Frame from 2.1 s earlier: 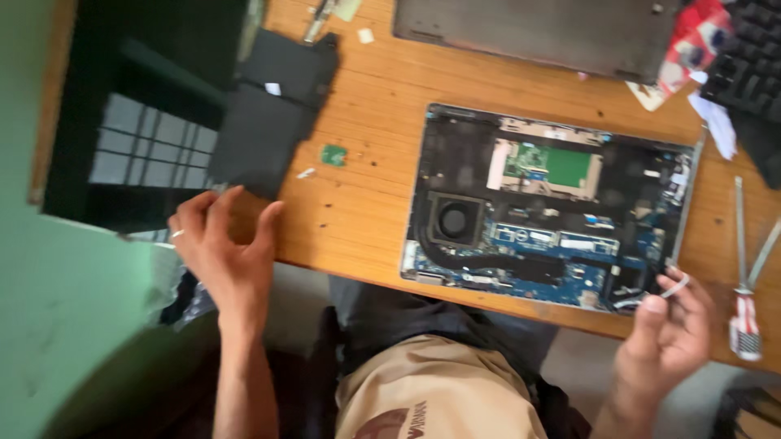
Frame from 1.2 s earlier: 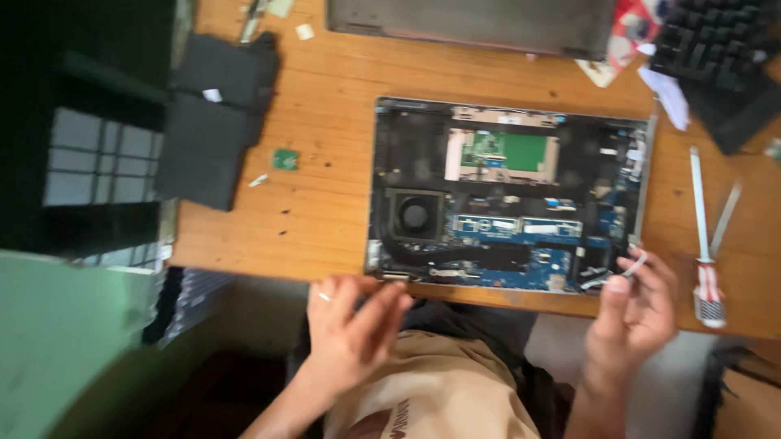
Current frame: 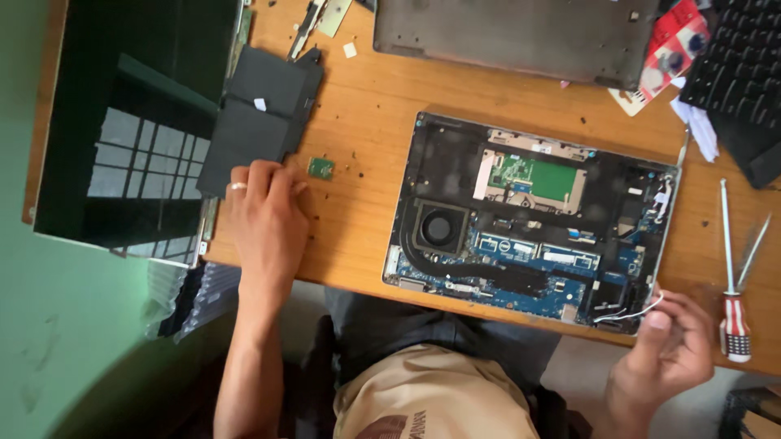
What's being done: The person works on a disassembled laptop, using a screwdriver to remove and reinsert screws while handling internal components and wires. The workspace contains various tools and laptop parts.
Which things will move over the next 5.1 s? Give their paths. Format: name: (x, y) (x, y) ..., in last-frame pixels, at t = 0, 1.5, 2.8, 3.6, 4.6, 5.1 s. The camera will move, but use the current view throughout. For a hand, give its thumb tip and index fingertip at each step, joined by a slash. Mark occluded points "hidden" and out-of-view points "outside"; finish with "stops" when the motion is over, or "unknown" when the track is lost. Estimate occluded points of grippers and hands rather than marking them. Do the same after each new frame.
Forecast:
stars-and-stripes screwdriver: (733, 307) outside (711, 404) hidden (726, 348) (622, 349)
thin white laptop wires: (638, 313) (657, 323) stops
left hand: (296, 181)/(297, 176) (417, 288)/(419, 286) (462, 313)/(460, 324) (505, 313)/(494, 322) (459, 323)/(464, 301) (458, 309)/(466, 286)
right hand: (657, 313)/(652, 307) outside (747, 418)/outside (562, 344)/(551, 334) (568, 323)/(548, 307) (516, 301)/(514, 296)

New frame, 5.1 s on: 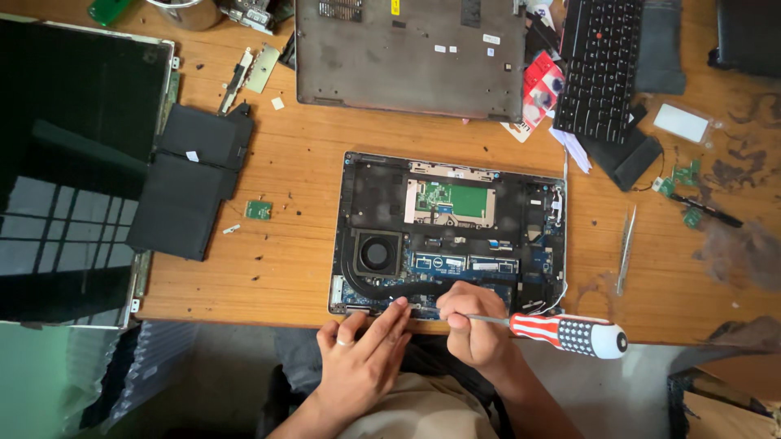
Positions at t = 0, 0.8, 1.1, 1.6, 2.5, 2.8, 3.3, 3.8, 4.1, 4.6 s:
stars-and-stripes screwdriver: (532, 327) (477, 316) (487, 318) (468, 298) (496, 312) (483, 317) (466, 322) (461, 344) (459, 344) (453, 339)
left hand: (402, 334)/(406, 308) (407, 334)/(406, 309) (407, 328)/(406, 308) (456, 323)/(450, 301) (406, 340)/(399, 291) (404, 341)/(371, 292) (412, 366)/(407, 318) stops
right hand: (448, 310)/(447, 307) (421, 317)/(427, 312) (412, 317)/(438, 309) (418, 319)/(429, 298) (507, 364)/(483, 314) (464, 365)/(497, 311) (543, 385)/(488, 335) (513, 398)/(491, 346) (499, 401)/(507, 352) (485, 398)/(499, 357)

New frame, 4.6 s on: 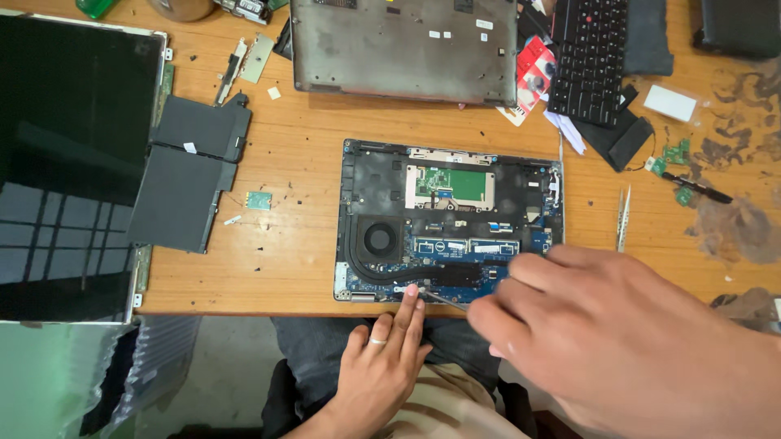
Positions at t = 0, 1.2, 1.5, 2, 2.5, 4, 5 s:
stars-and-stripes screwdriver: (466, 309) (491, 314) (457, 305) (465, 314) (475, 333) (663, 294) (637, 295)
left hand: (425, 345)/(414, 300) (426, 351)/(414, 305) (425, 352)/(415, 304) (426, 350)/(414, 303) (426, 350)/(415, 306) (232, 253)/(226, 251) (254, 96)/(252, 96)
right hand: (500, 360)/(511, 321) (519, 352)/(493, 312) (528, 349)/(525, 318) (493, 363)/(473, 316) (475, 371)/(496, 336) (681, 308)/(660, 300) (660, 303)/(634, 300)

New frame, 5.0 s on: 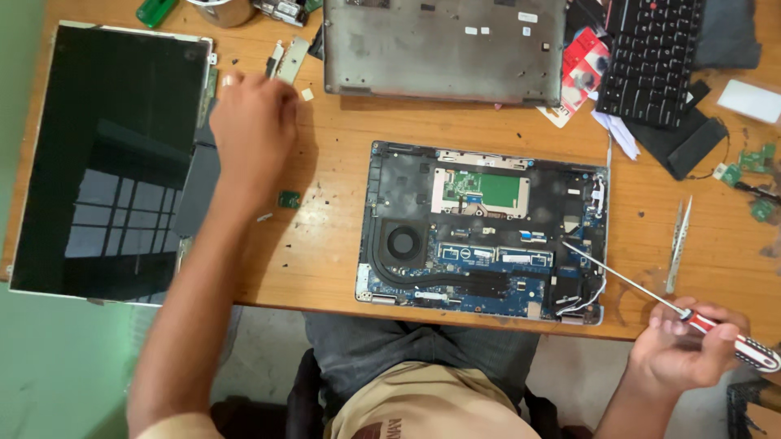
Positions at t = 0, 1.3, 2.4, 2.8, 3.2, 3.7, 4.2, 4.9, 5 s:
stars-and-stripes screwdriver: (700, 323) (583, 394) (606, 308) (613, 309) (618, 307) (617, 306) (592, 317) (624, 310) (625, 311)
left hand: (293, 102)/(291, 102) (406, 379)/(403, 376) (439, 299)/(438, 304) (440, 302)/(436, 302) (420, 283)/(425, 285) (385, 251)/(406, 272) (381, 253)/(427, 231) (427, 274)/(445, 279) (429, 278)/(443, 279)
right hand: (729, 335)/(697, 328) (590, 403)/(581, 377) (596, 315)/(576, 300) (598, 317)/(578, 299) (604, 315)/(584, 296) (602, 316)/(582, 295) (568, 323)/(560, 303) (606, 317)/(591, 297) (609, 319)/(592, 298)

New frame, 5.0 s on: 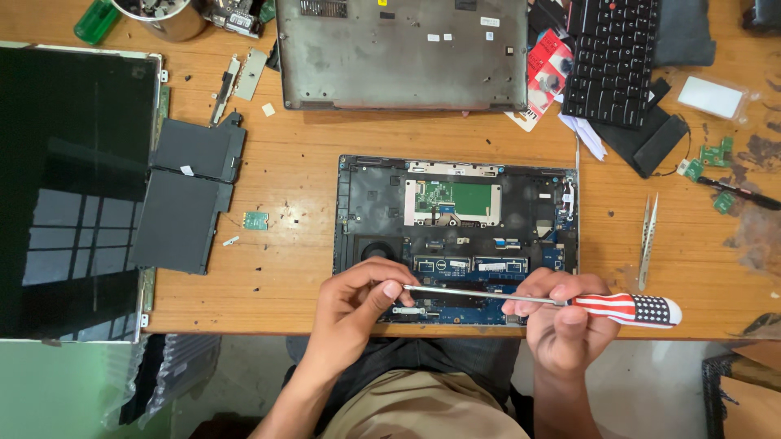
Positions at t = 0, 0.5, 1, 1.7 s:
stars-and-stripes screwdriver: (588, 306) (580, 345) (578, 317) (579, 325)
left hand: (396, 286)/(411, 285) (390, 283)/(403, 278) (367, 300)/(385, 290) (385, 290)/(393, 282)
right hand: (573, 315)/(557, 295) (556, 352)/(552, 319) (559, 332)/(544, 303) (557, 337)/(545, 309)

